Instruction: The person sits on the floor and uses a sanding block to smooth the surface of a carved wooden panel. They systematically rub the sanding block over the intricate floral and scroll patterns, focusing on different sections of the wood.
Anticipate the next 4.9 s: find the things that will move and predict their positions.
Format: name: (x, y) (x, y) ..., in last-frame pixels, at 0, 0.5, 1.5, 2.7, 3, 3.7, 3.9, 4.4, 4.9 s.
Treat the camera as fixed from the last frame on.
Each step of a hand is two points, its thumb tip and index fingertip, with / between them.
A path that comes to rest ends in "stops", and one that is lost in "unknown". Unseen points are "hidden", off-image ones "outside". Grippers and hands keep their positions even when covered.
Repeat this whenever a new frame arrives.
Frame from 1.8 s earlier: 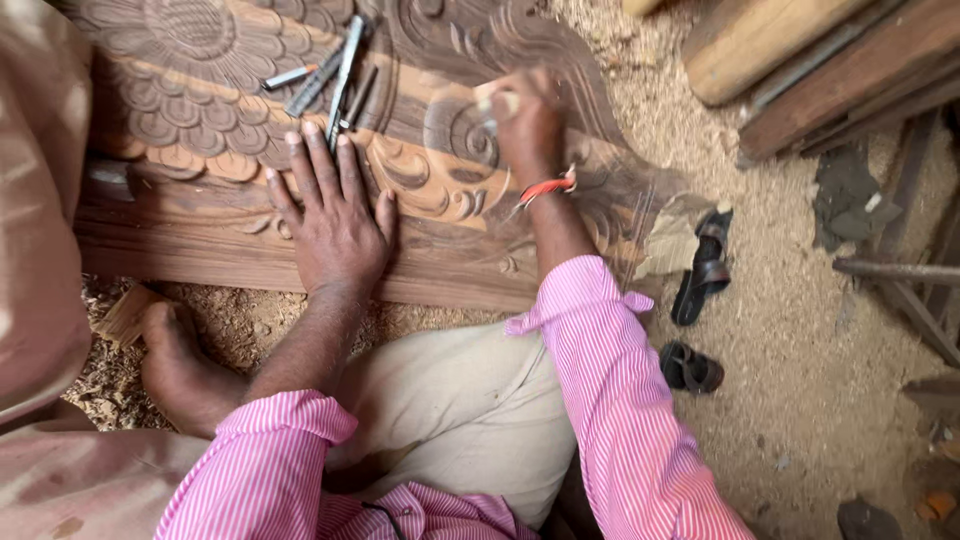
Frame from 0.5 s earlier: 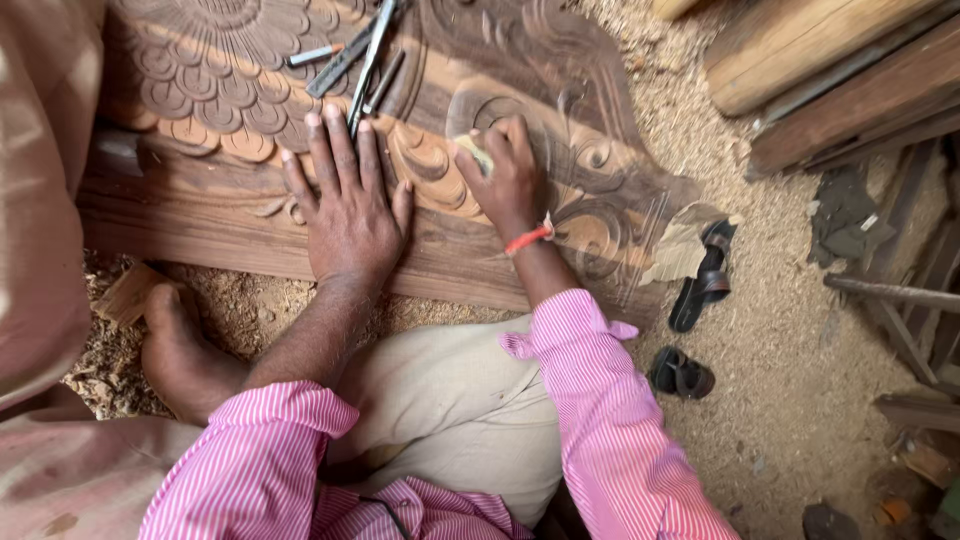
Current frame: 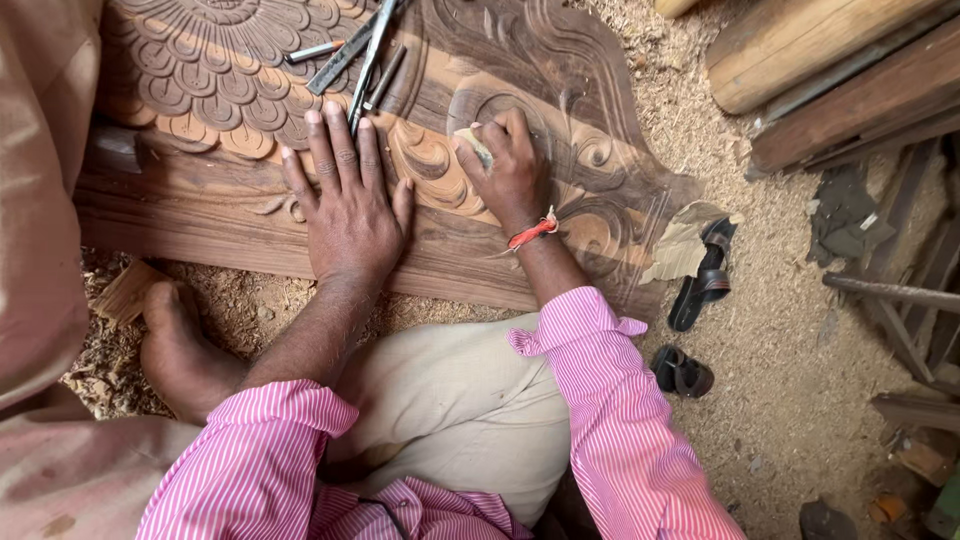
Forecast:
small beige sanding block: (473, 145) (477, 151) (479, 154) (459, 122) (440, 107) (489, 148) (503, 160) (537, 189) (484, 255)
left hand: (404, 185)/(360, 127) (405, 179)/(361, 122) (406, 179)/(360, 123) (405, 183)/(360, 121) (403, 182)/(359, 121) (406, 183)/(359, 125) (404, 184)/(357, 127) (406, 188)/(357, 128) (480, 267)/(477, 253)
right hand: (453, 126)/(474, 121) (456, 139)/(474, 134) (463, 166)/(473, 156) (444, 142)/(453, 126) (441, 126)/(453, 120) (449, 166)/(456, 146) (445, 159)/(454, 144) (548, 186)/(552, 170) (516, 231)/(477, 241)

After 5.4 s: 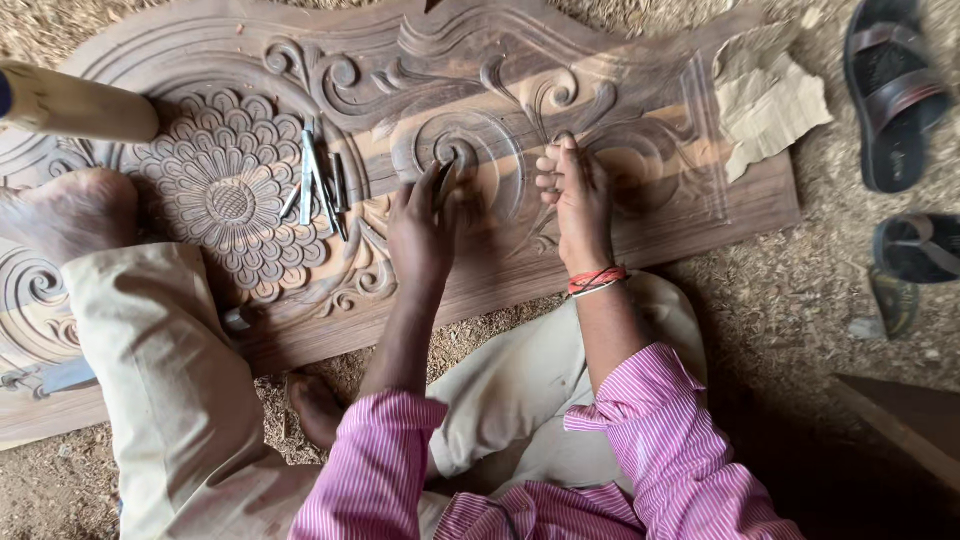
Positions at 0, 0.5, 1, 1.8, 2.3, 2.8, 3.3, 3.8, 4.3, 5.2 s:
small beige sanding block: (446, 183) hidden hidden (468, 166) (464, 160) (466, 155) (470, 144) (464, 150) (488, 191) (480, 140)
left hand: (450, 196)/(432, 169) (437, 154)/(436, 153) (409, 141)/(405, 151) (478, 163)/(460, 174) (468, 164)/(449, 179) (471, 144)/(450, 166) (475, 147)/(452, 159) (464, 134)/(451, 157) (423, 233)/(394, 210) (437, 239)/(408, 209)
right hand: (571, 142)/(547, 152) (576, 141)/(550, 153) (572, 140)/(550, 151) (568, 139)/(546, 149) (563, 146)/(545, 151) (562, 152)/(544, 157) (561, 150)/(547, 155) (498, 192)/(504, 144) (483, 197)/(487, 177) (479, 146)/(486, 124)

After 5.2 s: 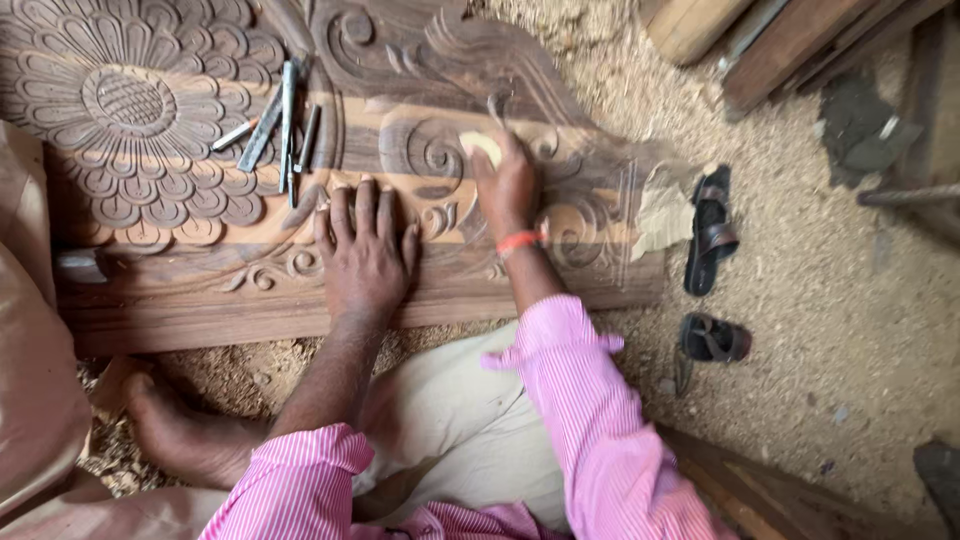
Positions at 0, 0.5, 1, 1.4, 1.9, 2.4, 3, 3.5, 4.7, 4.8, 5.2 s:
small beige sanding block: (480, 147) (501, 177) (487, 224) (462, 226) (447, 232) (422, 245) (379, 216) (419, 245) (477, 231) (468, 236) (478, 228)
left hand: (415, 224)/(384, 183) (415, 224)/(384, 183) (414, 220)/(387, 179) (375, 220)/(372, 181) (364, 223)/(359, 180) (349, 219)/(342, 173) (341, 215)/(321, 163) (341, 219)/(321, 165) (334, 220)/(320, 168) (337, 217)/(321, 164) (342, 211)/(334, 160)
right hand: (477, 152)/(492, 137) (492, 184)/(500, 179) (475, 197)/(490, 195) (464, 227)/(454, 215) (447, 233)/(442, 223) (429, 233)/(417, 219) (395, 230)/(398, 211) (427, 241)/(422, 230) (484, 235)/(472, 226) (487, 236)/(481, 226) (477, 242)/(476, 238)

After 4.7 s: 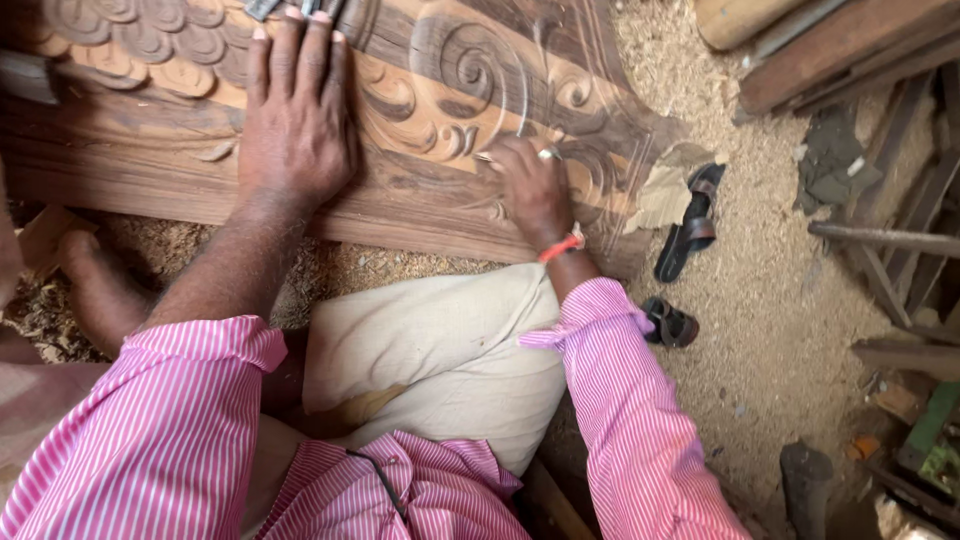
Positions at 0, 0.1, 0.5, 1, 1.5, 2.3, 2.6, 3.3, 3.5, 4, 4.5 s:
small beige sanding block: (483, 160) (473, 163) (484, 158) (585, 127) (561, 82) (555, 89) (541, 38) outside (457, 21) outside (465, 36)
left hand: (331, 100)/(327, 32) (336, 98)/(330, 27) (344, 91)/(347, 28) (356, 97)/(355, 30) (355, 93)/(355, 30) (361, 99)/(364, 33) (357, 95)/(360, 25) (350, 98)/(358, 30) (350, 96)/(358, 26) (352, 93)/(358, 27) (349, 85)/(359, 12)
right hand: (488, 167)/(479, 153) (493, 169)/(490, 155) (479, 173)/(479, 168) (575, 137)/(588, 114) (565, 89)/(575, 71) (530, 94)/(558, 69) (527, 65)/(548, 27) (469, 53)/outside (452, 38)/outside (493, 42)/outside (476, 37)/outside

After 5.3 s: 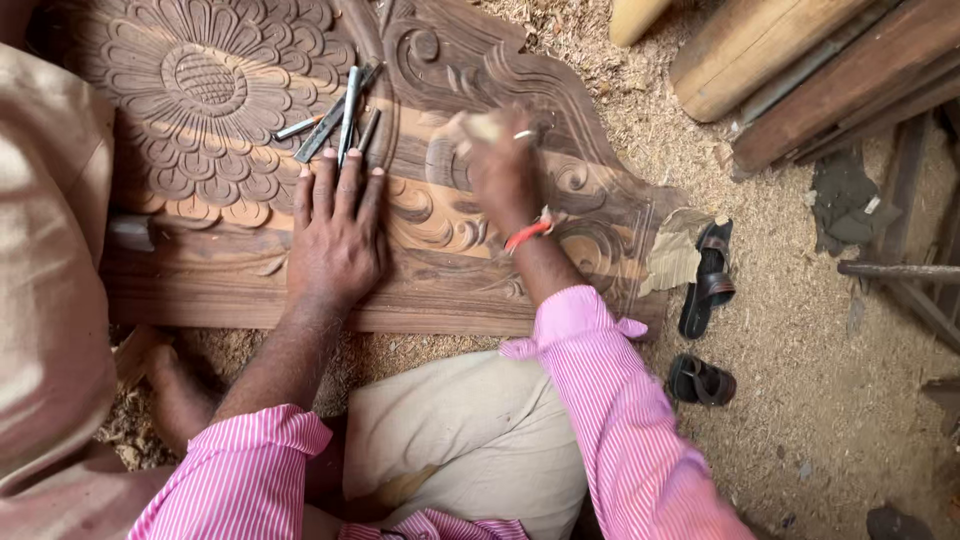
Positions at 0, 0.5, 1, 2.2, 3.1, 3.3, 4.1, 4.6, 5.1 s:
small beige sanding block: (480, 129) (458, 189) (460, 193) (459, 192) (452, 208) (472, 226) (442, 217) (440, 214) (437, 194)
left hand: (370, 223)/(371, 172) (368, 226)/(370, 174) (370, 229)/(373, 176) (371, 225)/(372, 176) (371, 223)/(371, 174) (367, 227)/(365, 173) (367, 219)/(346, 163) stops
right hand: (464, 155)/(462, 131) (434, 197)/(426, 161) (449, 216)/(438, 188) (452, 218)/(441, 189) (450, 193)/(444, 163) (459, 232)/(459, 193) (432, 209)/(442, 195) (430, 208)/(436, 193) (437, 201)/(445, 187)

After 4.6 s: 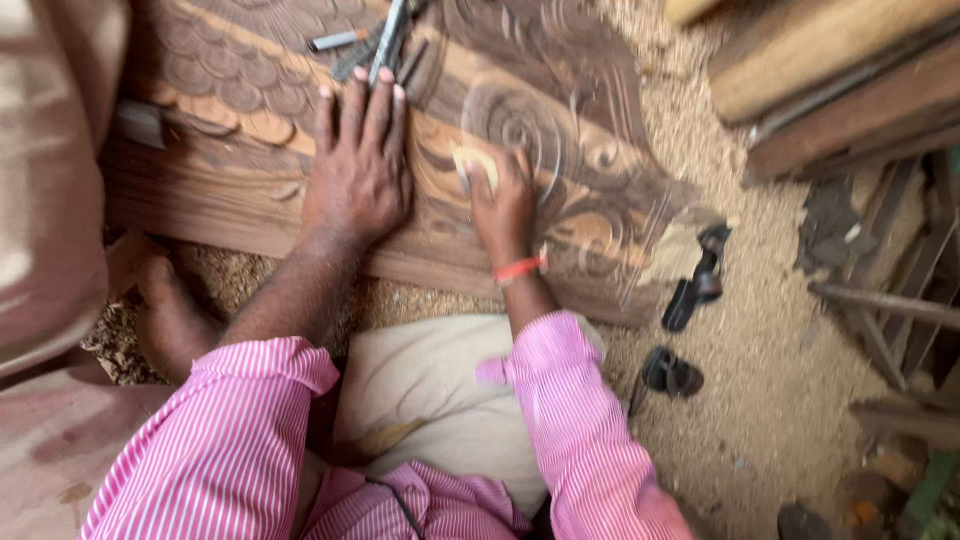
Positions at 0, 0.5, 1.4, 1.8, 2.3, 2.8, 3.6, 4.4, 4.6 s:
small beige sanding block: (474, 165) (474, 143) (456, 193) (450, 210) (426, 178) (419, 170) (486, 295) (513, 280) (512, 315)
left hand: (400, 152)/(390, 90) (399, 151)/(388, 87) (395, 153)/(386, 92) (394, 153)/(385, 91) (399, 151)/(386, 91) (383, 160)/(378, 94) (498, 325)/(495, 287) (498, 281)/(495, 260) (484, 310)/(499, 294)
right hand: (466, 156)/(474, 141) (472, 151)/(483, 138) (437, 181)/(440, 162) (437, 196)/(442, 178) (419, 183)/(421, 160) (420, 179)/(430, 166) (505, 287)/(485, 276) (509, 314)/(546, 270) (490, 349)/(555, 297)

